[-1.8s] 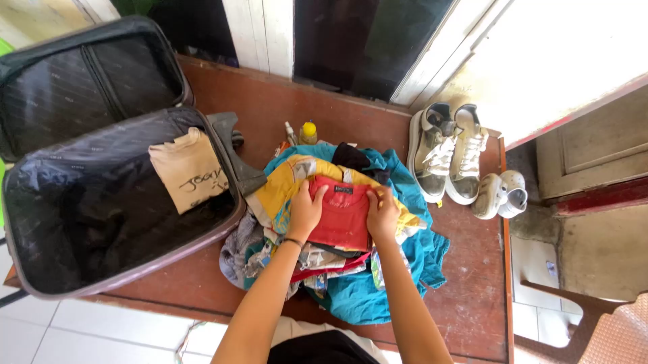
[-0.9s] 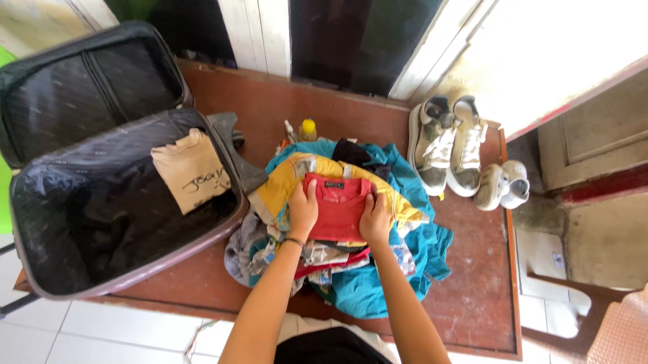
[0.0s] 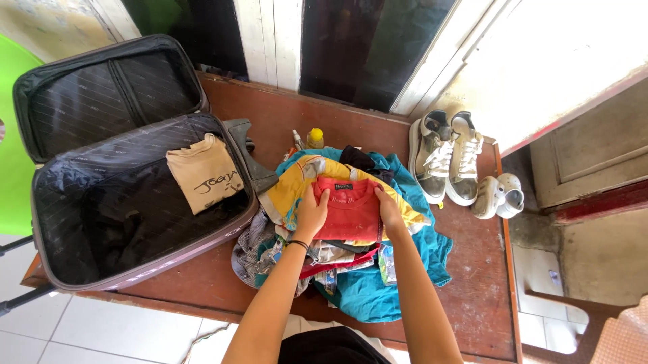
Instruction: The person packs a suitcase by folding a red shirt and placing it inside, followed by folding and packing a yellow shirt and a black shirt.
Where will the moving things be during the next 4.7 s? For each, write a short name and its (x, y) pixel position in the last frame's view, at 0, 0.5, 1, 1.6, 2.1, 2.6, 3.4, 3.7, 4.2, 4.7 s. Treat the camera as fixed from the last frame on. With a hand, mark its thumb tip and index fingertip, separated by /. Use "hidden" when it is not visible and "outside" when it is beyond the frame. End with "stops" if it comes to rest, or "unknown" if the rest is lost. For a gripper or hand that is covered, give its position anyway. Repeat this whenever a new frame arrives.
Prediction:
folded red T-shirt: (347, 210) (315, 207) (220, 195) (206, 182) (193, 175) (208, 173) stops
yellow button-up shirt with grey trim: (294, 186) (294, 186) (294, 186) (294, 186) (294, 186) (294, 186) (340, 189) (339, 200) (340, 200) (353, 197)
left hand: (328, 190)/(317, 183) (288, 182)/(288, 179) (185, 181)/(189, 182) (188, 186)/(175, 172) (198, 175)/(198, 153) (229, 179)/(230, 157) (336, 179)/(323, 139) (328, 181)/(319, 161) (314, 191)/(312, 192) (326, 163)/(329, 159)
right hand: (378, 187)/(368, 190) (347, 178)/(337, 179) (242, 195)/(248, 165) (230, 193)/(217, 175) (214, 185)/(205, 177) (303, 170)/(299, 162) (361, 195)/(366, 191) (363, 190)/(377, 176) (359, 184)/(353, 185) (369, 192)/(364, 185)

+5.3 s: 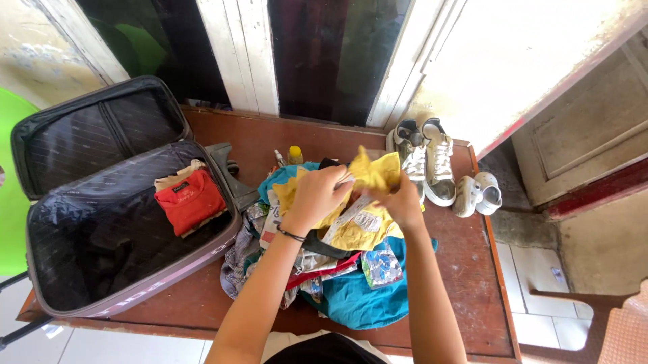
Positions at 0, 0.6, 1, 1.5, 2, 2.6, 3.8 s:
yellow button-up shirt with grey trim: (351, 204) (445, 180) (331, 216) (321, 218) (316, 215) (315, 217) (325, 216)
left hand: (353, 184)/(345, 176) (419, 235)/(420, 236) (293, 226)/(293, 227) (258, 208)/(255, 201) (353, 227)/(363, 196) (340, 184)/(346, 173) (361, 224)/(366, 202)
right hand: (372, 188)/(383, 174) (398, 152)/(389, 125) (319, 202)/(305, 185) (398, 207)/(389, 208) (381, 205)/(371, 203) (384, 198)/(387, 194) (410, 208)/(410, 214)

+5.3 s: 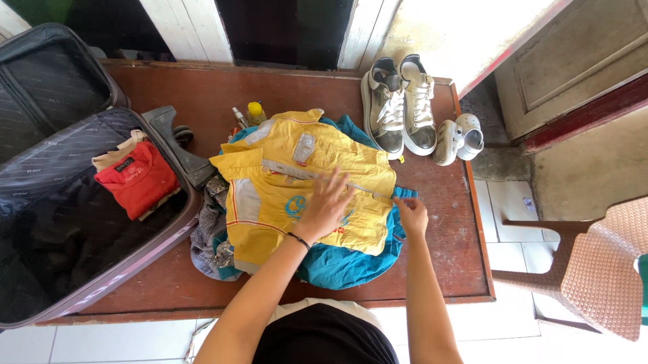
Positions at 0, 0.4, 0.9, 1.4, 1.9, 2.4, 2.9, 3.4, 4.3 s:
left hand: (341, 209)/(353, 187) (368, 205)/(369, 190) (368, 204)/(367, 196) (363, 202)/(361, 202) (361, 205)/(359, 205) (363, 205)/(361, 205) (367, 194)/(364, 192) (364, 199)/(361, 196) (362, 198)/(358, 195)
right hand: (396, 200)/(402, 204) (387, 192)/(392, 181) (379, 199)/(375, 186) (363, 195)/(359, 184) (359, 196)/(358, 186) (370, 186)/(372, 186) (370, 202)/(372, 190) (375, 197)/(377, 191) (366, 198)/(367, 193)

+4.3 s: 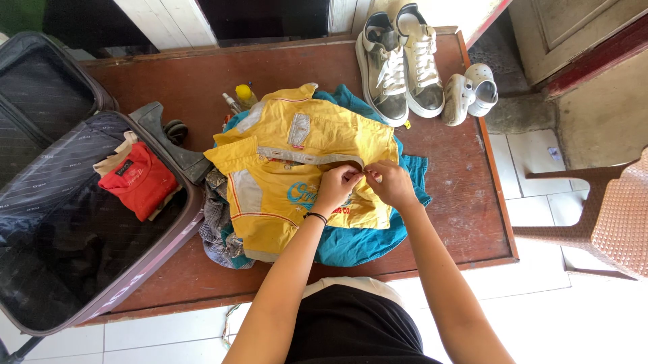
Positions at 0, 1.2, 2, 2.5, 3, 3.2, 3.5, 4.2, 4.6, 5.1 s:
left hand: (363, 176)/(359, 173) (354, 172)/(353, 174) (345, 179)/(345, 162) (341, 171)/(338, 168) (338, 167)/(337, 164) (334, 166)/(336, 164) (339, 170)/(339, 168) (335, 175)/(335, 173) (334, 172)/(332, 174) (334, 174)/(329, 169)
right hand: (367, 175)/(367, 170) (357, 177)/(361, 178) (379, 174)/(378, 176) (342, 168)/(339, 160) (345, 165)/(343, 161) (343, 166)/(342, 163) (343, 168)/(344, 165) (340, 175)/(340, 167) (336, 172)/(338, 168) (344, 165)/(343, 171)

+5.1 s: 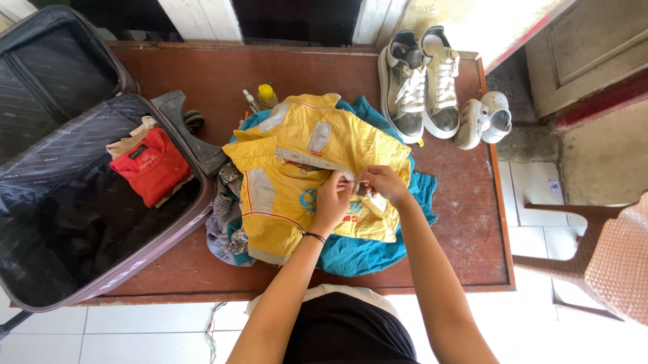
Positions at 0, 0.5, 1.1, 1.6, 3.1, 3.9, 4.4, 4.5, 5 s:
yellow button-up shirt with grey trim: (319, 174) (318, 179) (322, 180) (321, 180) (320, 180) (300, 179) (301, 182) (302, 181) (303, 177)
left hand: (352, 183)/(349, 178) (328, 178)/(325, 171) (324, 172)/(325, 172) (321, 176)/(322, 173) (322, 178)/(317, 176) (283, 174)/(283, 167) (288, 170)/(288, 172) stops
right hand: (362, 176)/(360, 181) (332, 171)/(332, 168) (335, 171)/(329, 167) (328, 170)/(326, 168) (332, 171)/(333, 177) (287, 163)/(286, 162) (290, 170)/(290, 166) (291, 169)/(290, 165) (295, 167)/(295, 162)

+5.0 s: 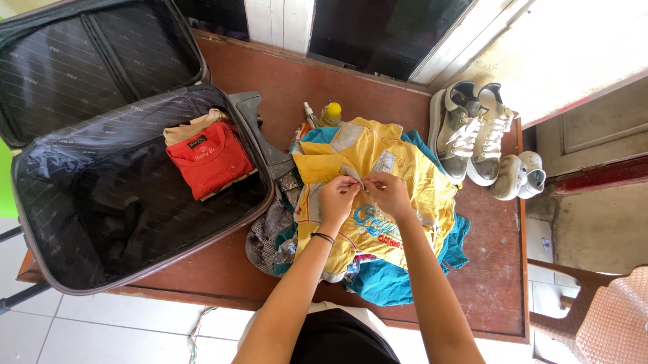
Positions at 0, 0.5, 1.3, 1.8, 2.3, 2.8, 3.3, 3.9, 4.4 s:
left hand: (358, 185)/(356, 184) (357, 183)/(353, 188) (351, 190)/(351, 174) (328, 172)/(331, 143) (341, 176)/(335, 173) (343, 175)/(338, 175) (344, 179)/(341, 176) (339, 170)/(325, 172) (338, 171)/(334, 160)
right hand: (367, 183)/(366, 178) (360, 186)/(364, 181) (368, 182)/(367, 184) (346, 173)/(352, 157) (347, 166)/(349, 161) (353, 170)/(356, 167) (348, 176)/(355, 168) (349, 174)/(351, 169) (345, 172)/(346, 169)

